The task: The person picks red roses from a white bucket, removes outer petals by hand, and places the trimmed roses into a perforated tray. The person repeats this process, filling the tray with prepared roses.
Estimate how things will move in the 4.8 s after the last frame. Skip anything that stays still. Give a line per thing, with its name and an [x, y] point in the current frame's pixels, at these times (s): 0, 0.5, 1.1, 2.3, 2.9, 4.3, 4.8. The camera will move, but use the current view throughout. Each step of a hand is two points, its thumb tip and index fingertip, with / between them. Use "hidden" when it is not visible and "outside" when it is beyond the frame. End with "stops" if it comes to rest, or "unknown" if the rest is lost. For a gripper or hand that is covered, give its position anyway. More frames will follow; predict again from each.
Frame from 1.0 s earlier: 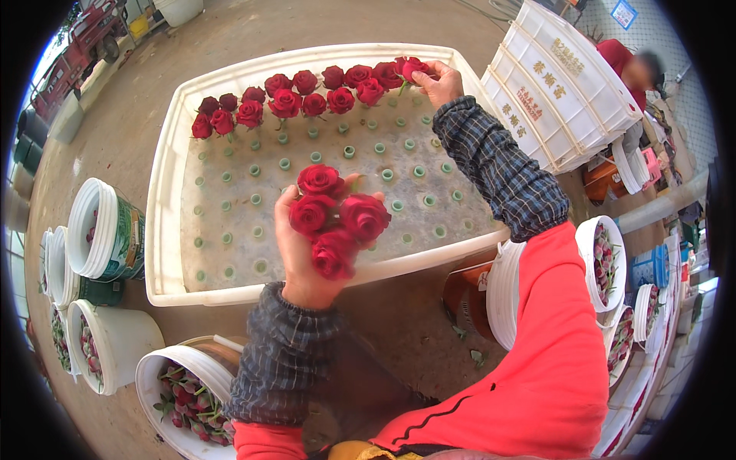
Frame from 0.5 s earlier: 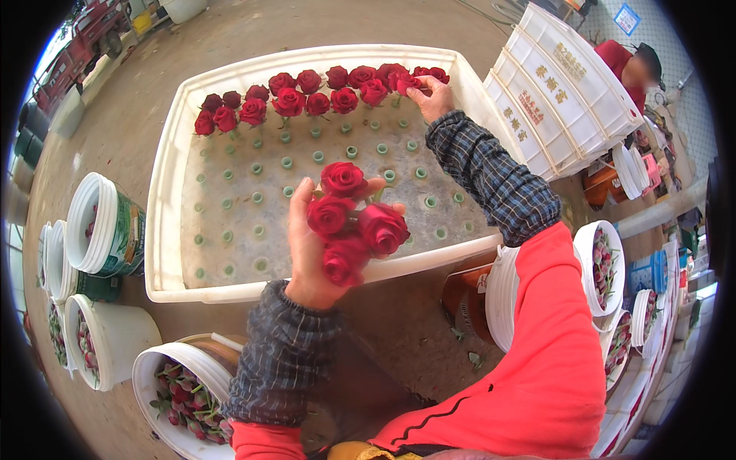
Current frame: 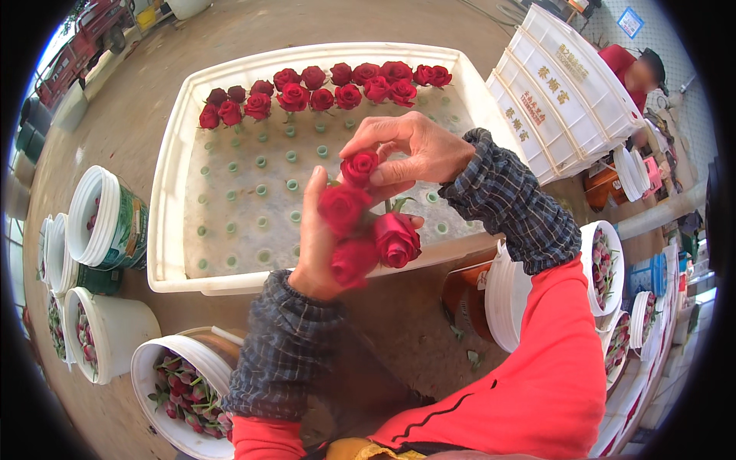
red rose: [360, 168] [446, 74] [455, 72] [430, 90] stops
red rose: [342, 207] [331, 199] [334, 201] [470, 69] [456, 80] [449, 95] [449, 95]
red rose: [396, 238] [383, 220] [385, 224] [386, 227] [390, 228] [469, 95] [463, 103]
red rose: [353, 261] [346, 251] [348, 254] [348, 252] [353, 256] [354, 233] [356, 212]
left hand: [315, 165]/[383, 159] [310, 165]/[364, 162] [313, 165]/[365, 161] [320, 160]/[362, 161] [326, 162]/[369, 161] [319, 162]/[363, 166] [311, 165]/[352, 163]
right hand: [373, 176]/[347, 152] [448, 69]/[451, 65] [456, 70]/[462, 65] [474, 63]/[470, 64] [460, 77]/[460, 77] [473, 82]/[471, 89] [428, 146]/[425, 118]

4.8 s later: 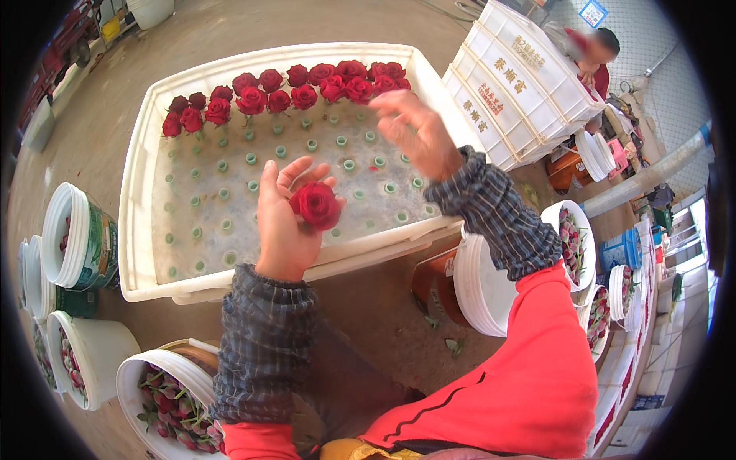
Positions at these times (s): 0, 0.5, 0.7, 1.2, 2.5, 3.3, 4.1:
red rose: [316, 206] [410, 89] [413, 86] [402, 102] [391, 124] stops
red rose: hidden hidden hidden hidden [212, 187] [199, 252] [215, 269]
left hand: [270, 163]/[309, 159] [277, 157]/[302, 151] [277, 158]/[304, 151] [282, 158]/[314, 154] [219, 179]/[231, 171] [236, 233]/[203, 199] [236, 241]/[209, 223]
right hand: [382, 137]/[378, 111] [401, 99]/[407, 81] [406, 90]/[414, 75] [399, 99]/[409, 81] [328, 201]/[322, 195] [298, 212]/[302, 208] [290, 178]/[285, 179]

